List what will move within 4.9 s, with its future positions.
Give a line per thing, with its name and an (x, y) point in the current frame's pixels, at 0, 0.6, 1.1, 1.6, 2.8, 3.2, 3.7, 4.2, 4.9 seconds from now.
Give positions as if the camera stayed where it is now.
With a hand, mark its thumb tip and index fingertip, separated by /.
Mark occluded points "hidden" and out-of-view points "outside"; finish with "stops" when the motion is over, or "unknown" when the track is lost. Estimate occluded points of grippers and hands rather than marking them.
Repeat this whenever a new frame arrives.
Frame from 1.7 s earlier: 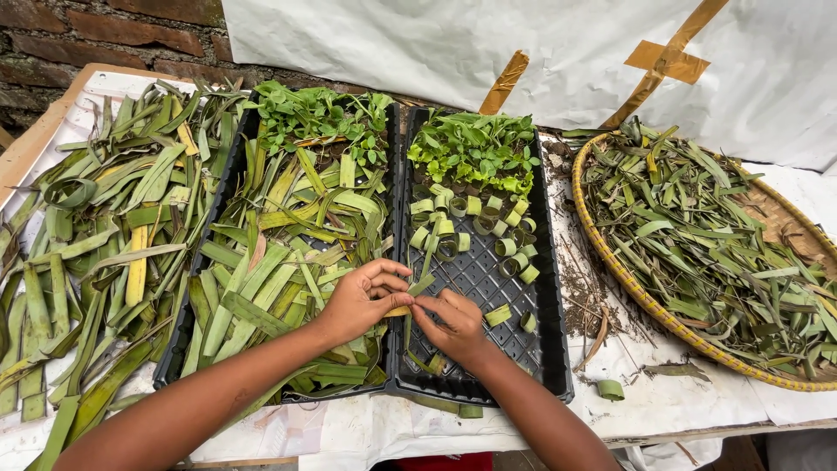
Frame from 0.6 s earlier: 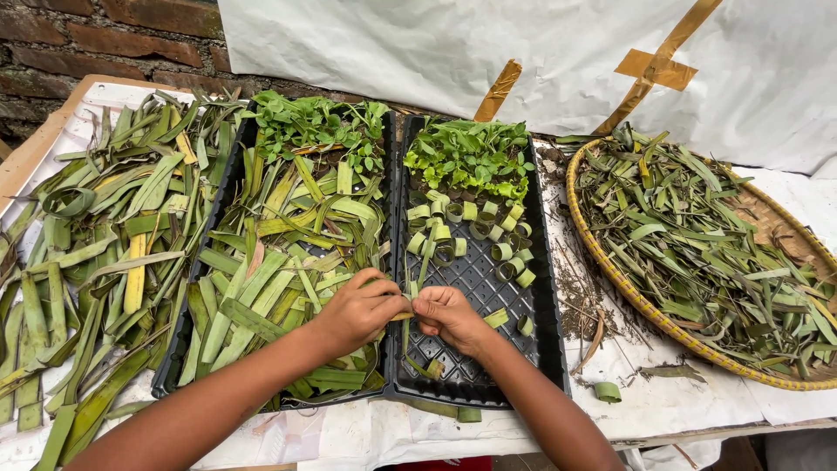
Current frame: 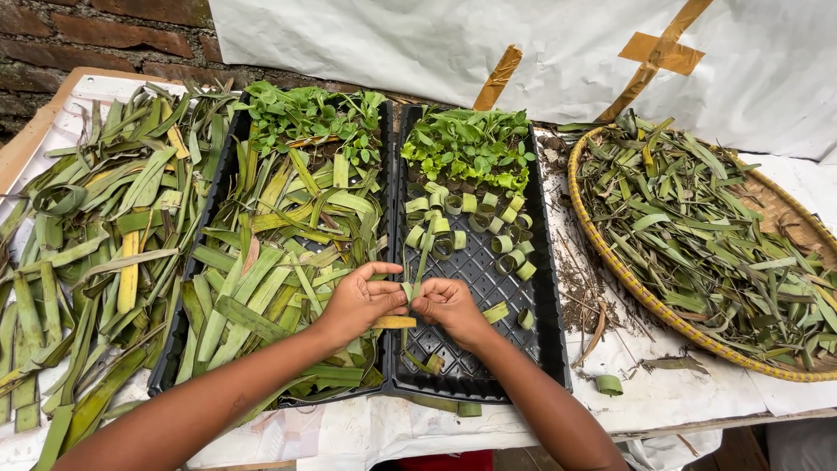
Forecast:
left hand: (407, 301)/(400, 273) (395, 299)/(402, 288) (398, 293)/(395, 268) (408, 300)/(396, 257) (415, 294)/(413, 250) (434, 243)/(421, 220) (411, 252)/(399, 229) (311, 223)/(293, 172) (353, 213)/(362, 177)
right hand: (406, 299)/(415, 302) (401, 307)/(406, 304) (408, 297)/(416, 296) (409, 299)/(410, 300) (429, 284)/(425, 274) (470, 268)/(458, 251) (457, 262)/(456, 254) (461, 271)/(464, 272) (466, 275)/(454, 257)

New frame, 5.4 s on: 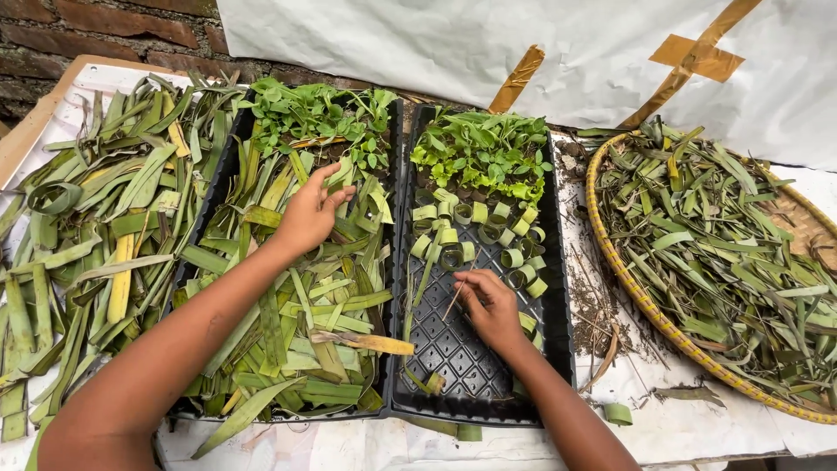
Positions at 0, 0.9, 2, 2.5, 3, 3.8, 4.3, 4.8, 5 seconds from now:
wide green leaf strip: (339, 177) (404, 322) (407, 276) (388, 307) (391, 293) (416, 284) (408, 290) (408, 293) (403, 299)
thin wooden stick: (458, 292) (414, 242) (435, 271) (424, 299) hidden hidden hidden hidden (424, 324)
left hand: (338, 197)/(339, 165) (396, 303)/(419, 309) (395, 289)/(400, 258) (398, 298)/(400, 306) (408, 284)/(403, 276) (401, 284)/(407, 263) (394, 284)/(395, 252) (397, 285)/(399, 265) (401, 292)/(401, 270)
right hand: (463, 286)/(458, 274) (404, 243)/(406, 260) (410, 277)/(447, 273) (409, 284)/(429, 299) (402, 314)/(416, 334) (415, 275)/(454, 290) (409, 284)/(451, 287) (415, 279)/(447, 295) (415, 291)/(434, 317)

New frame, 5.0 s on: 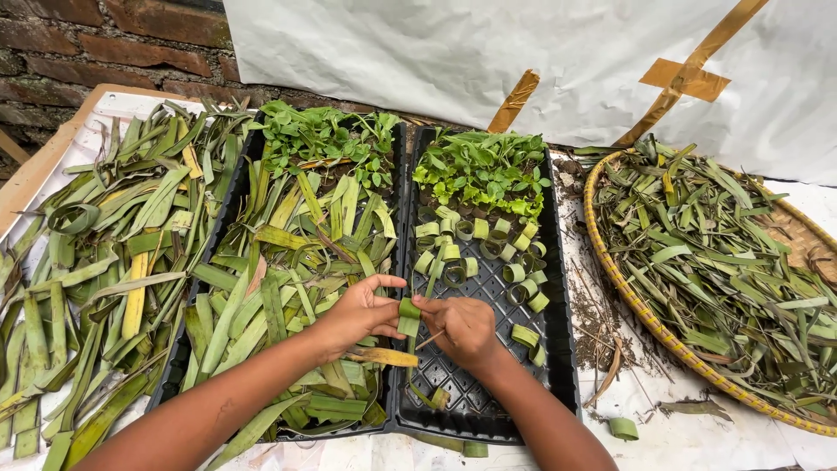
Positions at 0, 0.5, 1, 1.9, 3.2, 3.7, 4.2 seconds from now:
wide green leaf strip: (409, 314) (406, 300) (417, 293) (406, 293) (410, 292) (410, 294) (399, 289)
thin wooden stick: (430, 339) (440, 289) hidden hidden (446, 304) (437, 306) (429, 308)
left hand: (407, 307)/(407, 286) (392, 297)/(402, 280) (400, 301)/(411, 277) (388, 292)/(401, 281) (402, 299)/(398, 261) (405, 300)/(400, 272) (394, 288)/(381, 262)
right hand: (421, 306)/(440, 332) (424, 286)/(451, 291) (412, 297)/(444, 294) (424, 280)/(452, 293) (408, 299)/(445, 323) (411, 295)/(450, 322) (474, 281)/(453, 308)

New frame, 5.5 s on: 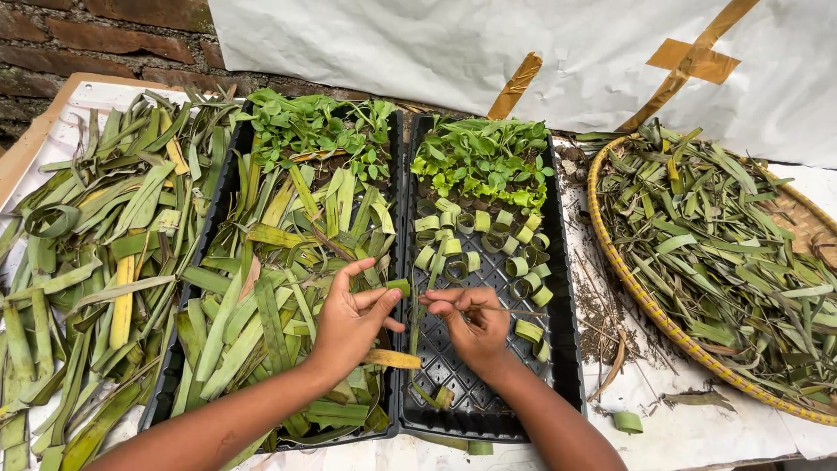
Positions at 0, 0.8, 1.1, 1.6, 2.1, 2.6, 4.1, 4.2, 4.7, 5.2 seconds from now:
wide green leaf strip: (398, 288) (395, 300) (401, 304) (393, 291) (386, 283) (400, 290) (404, 297) (404, 300) (406, 291) (406, 303)
thin wooden stick: (487, 307) (459, 317) (473, 273) (431, 340) (450, 313) (470, 286) (450, 308) (467, 303) (466, 328) (466, 359)
left hand: (395, 293)/(375, 266) (403, 313)/(389, 294) (400, 308)/(390, 288) (389, 287)/(381, 272) (385, 283)/(379, 271) (399, 295)/(397, 280) (403, 317)/(406, 285) (408, 315)/(410, 285) (405, 309)/(393, 304) (414, 316)/(396, 307)
right hand: (434, 301)/(457, 306) (428, 310)/(438, 318) (422, 288)/(441, 285) (399, 322)/(406, 318) (410, 319)/(393, 313) (457, 286)/(516, 252) (417, 307)/(430, 317) (426, 295)/(434, 298) (427, 308)/(438, 316) (422, 322)/(435, 335)

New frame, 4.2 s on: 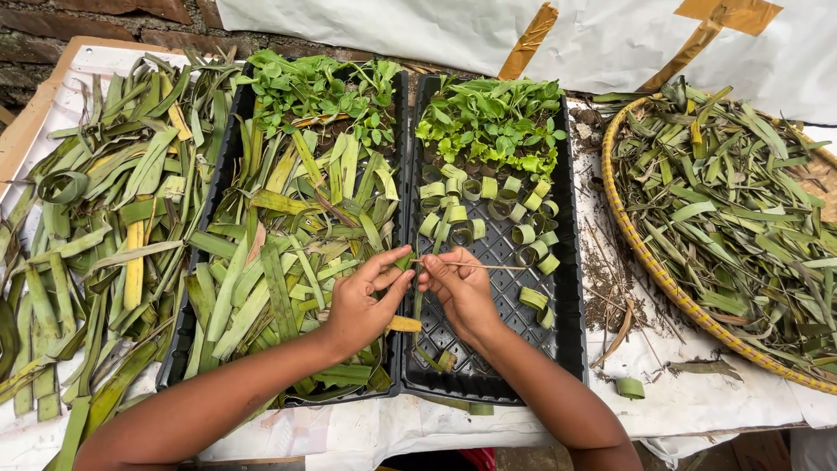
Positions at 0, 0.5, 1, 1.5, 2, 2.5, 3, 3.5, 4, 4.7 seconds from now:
wide green leaf strip: (405, 260) (407, 252) (407, 263) (407, 256) (407, 251) (414, 259) (428, 282) (404, 256) (416, 231) (407, 250)
thin wooden stick: (471, 266) (468, 290) (467, 319) (471, 279) (477, 303) (477, 319) (490, 289) (451, 260) hidden hidden
left hand: (410, 276)/(412, 246) (406, 269)/(394, 264) (415, 276)/(397, 266) (406, 266)/(384, 241) (403, 267)/(388, 242) (411, 273)/(398, 276) (423, 290)/(409, 299) (398, 260)/(392, 237) (394, 248)/(392, 233) (395, 260)/(400, 238)
right hand: (429, 257)/(438, 261) (429, 269)/(440, 277) (424, 282)/(437, 295) (435, 265)/(448, 272) (431, 276)/(445, 283) (430, 279)/(440, 293) (445, 256)/(454, 265) (412, 274)/(413, 254) (446, 232)/(445, 238) (430, 250)/(407, 236)

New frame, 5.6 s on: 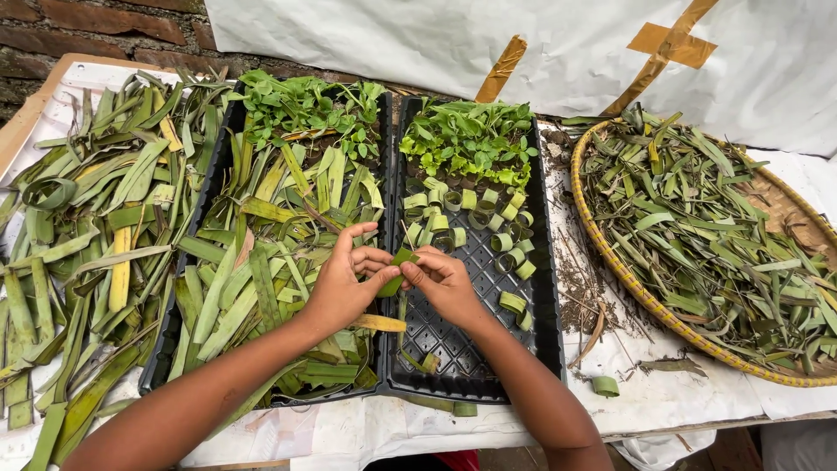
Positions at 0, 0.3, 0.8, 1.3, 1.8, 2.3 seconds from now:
wide green leaf strip: (398, 268) (391, 265) (383, 272) (364, 240) (387, 237) (391, 233)
left hand: (394, 270)/(373, 227) (389, 264)/(372, 230) (387, 259)/(371, 223) (359, 232)/(343, 210) (343, 222)/(331, 203) (323, 218)/(315, 198)
right hand: (405, 262)/(397, 272) (407, 259)/(408, 255) (397, 266)/(402, 261) (437, 256)/(434, 259) (513, 242)/(503, 242) (516, 241)/(507, 242)

